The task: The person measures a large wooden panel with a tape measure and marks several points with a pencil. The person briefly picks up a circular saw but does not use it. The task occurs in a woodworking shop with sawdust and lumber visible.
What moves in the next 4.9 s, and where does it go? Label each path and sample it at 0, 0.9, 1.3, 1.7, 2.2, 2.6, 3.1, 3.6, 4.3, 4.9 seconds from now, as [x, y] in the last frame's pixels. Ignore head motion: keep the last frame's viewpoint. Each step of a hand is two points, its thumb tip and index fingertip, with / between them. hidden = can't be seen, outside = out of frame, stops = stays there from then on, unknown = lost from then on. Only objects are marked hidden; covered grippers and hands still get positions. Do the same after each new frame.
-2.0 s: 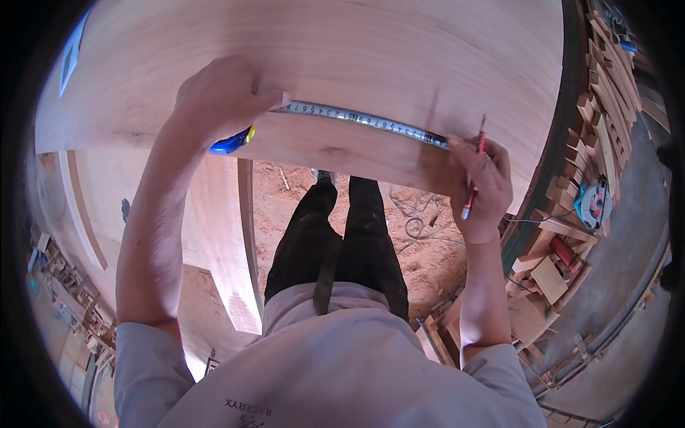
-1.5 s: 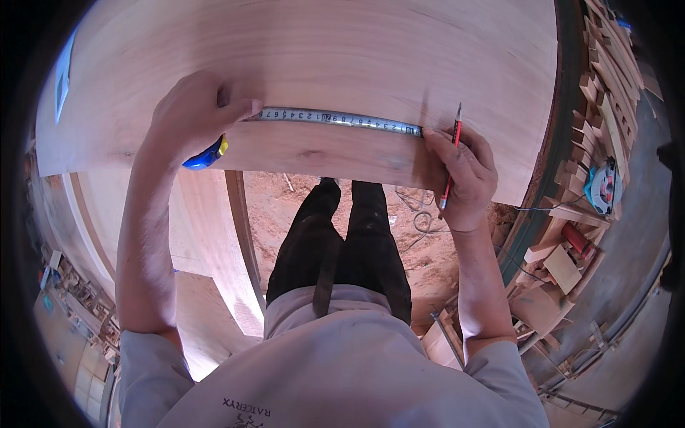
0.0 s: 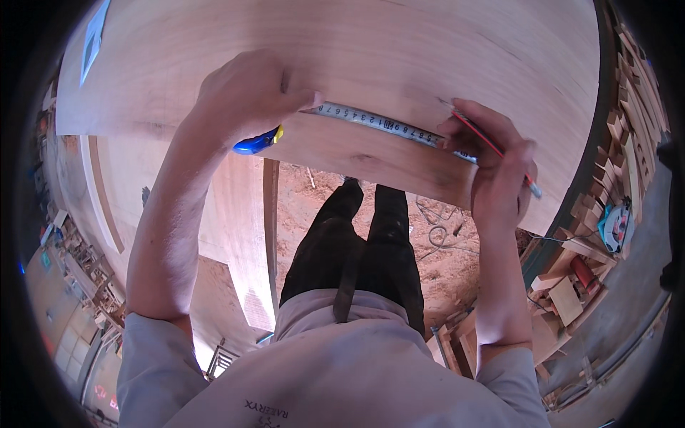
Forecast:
blue and yellow tape measure: [258, 141] [261, 143] [261, 144] [262, 144] [261, 144] [261, 144] [261, 144] [260, 144] [262, 144] [256, 155]
red pencil: [490, 144] [458, 133] [456, 133] [457, 133] [455, 133] [455, 132] [455, 133] [455, 132] [455, 130] [482, 131]
left hand: [319, 96]/[271, 102] [323, 95]/[273, 99] [325, 95]/[276, 99] [324, 95]/[277, 99] [324, 95]/[277, 98] [326, 95]/[277, 100] [325, 96]/[277, 97] [324, 96]/[278, 99] [323, 96]/[276, 99] [309, 123]/[272, 117]
right hand: [512, 135]/[460, 108] [428, 122]/[418, 116] [427, 123]/[418, 117] [426, 123]/[417, 118] [425, 122]/[417, 118] [424, 123]/[417, 117] [425, 122]/[417, 117] [425, 121]/[418, 115] [426, 117]/[419, 112] [455, 117]/[444, 108]

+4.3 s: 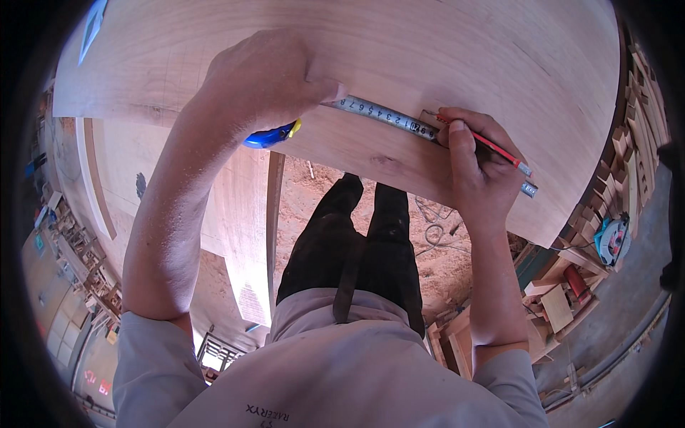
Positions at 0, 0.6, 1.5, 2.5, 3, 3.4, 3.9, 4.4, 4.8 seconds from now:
blue and yellow tape measure: [272, 136] [264, 147] [258, 194] [268, 292] [273, 320] [316, 350] [286, 355] [235, 348] [213, 330]
red pencil: [482, 140] [510, 145] [465, 150] [491, 296] [428, 272] [397, 309] [295, 328] [275, 299] [270, 302]
left hand: [343, 88]/[290, 87] [325, 116]/[284, 107] [320, 179]/[282, 155] [311, 284]/[291, 270] [291, 303]/[282, 300] [299, 332]/[312, 335] [260, 348]/[273, 345] [215, 338]/[225, 338] [195, 315]/[204, 317]
right hand: [453, 123]/[446, 117] [485, 128]/[474, 117] [443, 132]/[438, 123] [489, 279]/[488, 261] [410, 266]/[396, 255] [374, 297]/[361, 299] [289, 326]/[280, 325] [274, 300]/[266, 293] [265, 300]/[263, 296]

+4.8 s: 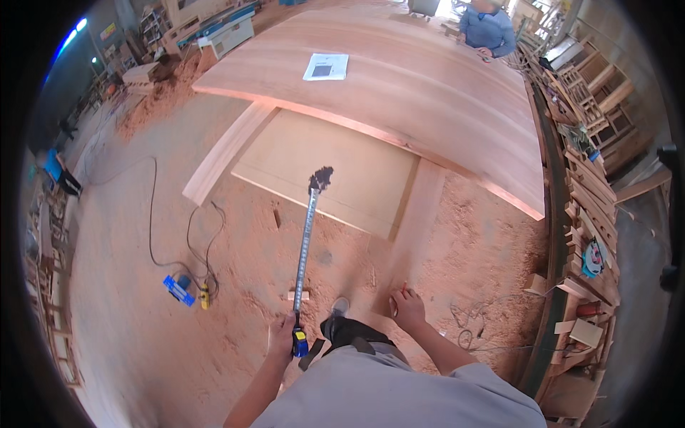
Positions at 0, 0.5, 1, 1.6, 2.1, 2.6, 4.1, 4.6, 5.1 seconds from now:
blue and yellow tape measure: [300, 342] [237, 295] [250, 182] [311, 132] [331, 128] [338, 129] [339, 129] [343, 129] [356, 118]
red pencil: [398, 300] [352, 257] [357, 226] [421, 201] [427, 178] [420, 177] [411, 195] [442, 154] [445, 147]
left hand: [289, 311]/[296, 322] [239, 265]/[244, 276] [270, 166]/[263, 178] [335, 126]/[323, 132] [354, 125]/[344, 129] [361, 126]/[352, 131] [363, 125]/[355, 129] [364, 124]/[357, 127] [376, 120]/[365, 122]
right hand: [393, 299]/[393, 292] [348, 255]/[348, 251] [349, 222]/[351, 221] [413, 197]/[414, 196] [420, 175]/[422, 172] [413, 174]/[414, 172] [405, 192]/[406, 188] [433, 153]/[436, 146] [435, 147]/[437, 139]

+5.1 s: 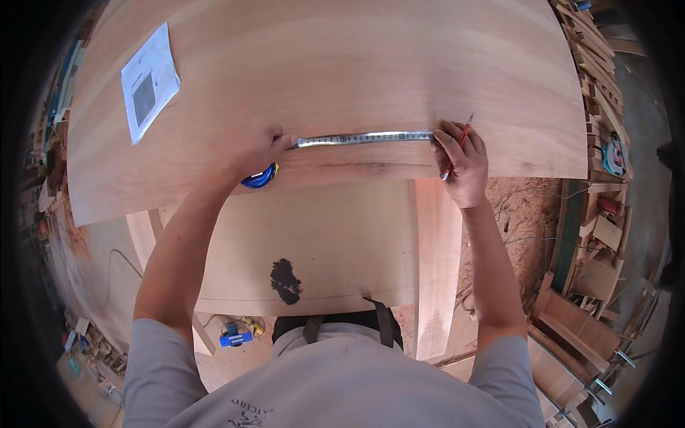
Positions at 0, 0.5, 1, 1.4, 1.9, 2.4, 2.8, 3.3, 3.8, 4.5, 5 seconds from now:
blue and yellow tape measure: [259, 177] [262, 173] [262, 186] stops
red pencil: [458, 147] [445, 146] [446, 154] [449, 160] stops
left hand: [295, 137]/[278, 147] [298, 135]/[287, 140] [296, 148]/[284, 156] [298, 154]/[287, 162] [297, 152]/[284, 160] [295, 151]/[279, 163] [296, 152]/[281, 161] [295, 152]/[279, 163] [294, 152]/[280, 162] [295, 151]/[280, 163] [297, 152]/[286, 159]
right hand: [437, 144]/[439, 132] [425, 146]/[423, 132] [427, 154]/[426, 143] [427, 160]/[427, 152] stops

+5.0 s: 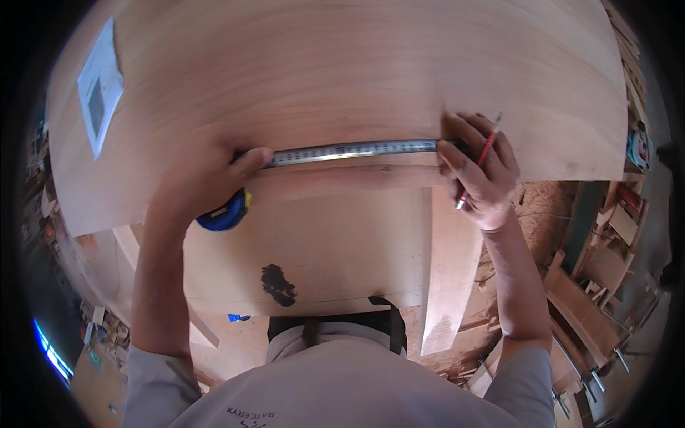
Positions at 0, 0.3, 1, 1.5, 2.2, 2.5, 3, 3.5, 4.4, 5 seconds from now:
blue and yellow tape measure: [224, 212] [226, 212] [227, 214] [229, 211] [235, 208] stops
red pencil: [479, 160] [482, 160] [483, 160] [482, 159] [465, 142] [421, 147] [415, 142] stops
right hand: [442, 156]/[446, 144] [444, 153]/[446, 143] [444, 154]/[445, 142] [445, 150]/[449, 140] [506, 142]/[430, 102] [382, 129]/[372, 125] [378, 134]/[368, 132] stops

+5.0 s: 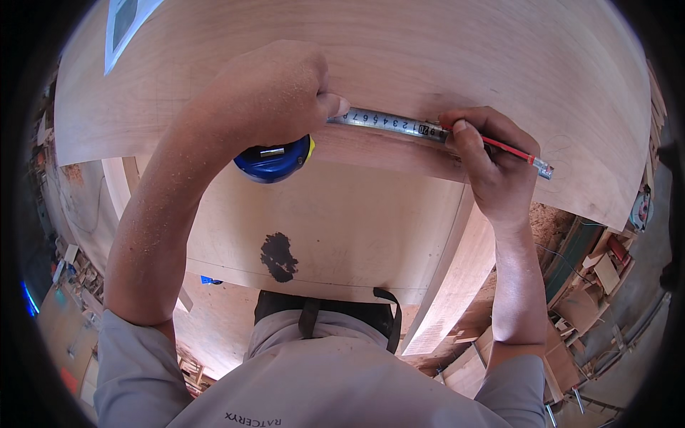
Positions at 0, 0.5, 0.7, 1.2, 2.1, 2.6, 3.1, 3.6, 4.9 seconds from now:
blue and yellow tape measure: [274, 159] [274, 160] [274, 159] [274, 160] [277, 160] [269, 203] [275, 328] [275, 349] [112, 221]
red pencil: [493, 143] [494, 144] [494, 142] [495, 142] [495, 142] [518, 146] [473, 147] [509, 152] [258, 319]
left hand: [336, 98]/[303, 96] [336, 100]/[305, 96] [338, 100]/[307, 98] [338, 98]/[306, 98] [337, 97]/[307, 95] [339, 166]/[309, 165] [327, 312]/[299, 306] [311, 328]/[290, 324] [117, 195]/[120, 204]
right hand: [459, 124]/[448, 120] [458, 124]/[448, 119] [459, 123]/[449, 118] [460, 122]/[449, 114] [461, 123]/[450, 115] [487, 121]/[476, 107] [454, 126]/[444, 121] [496, 124]/[477, 109] [244, 300]/[228, 298]

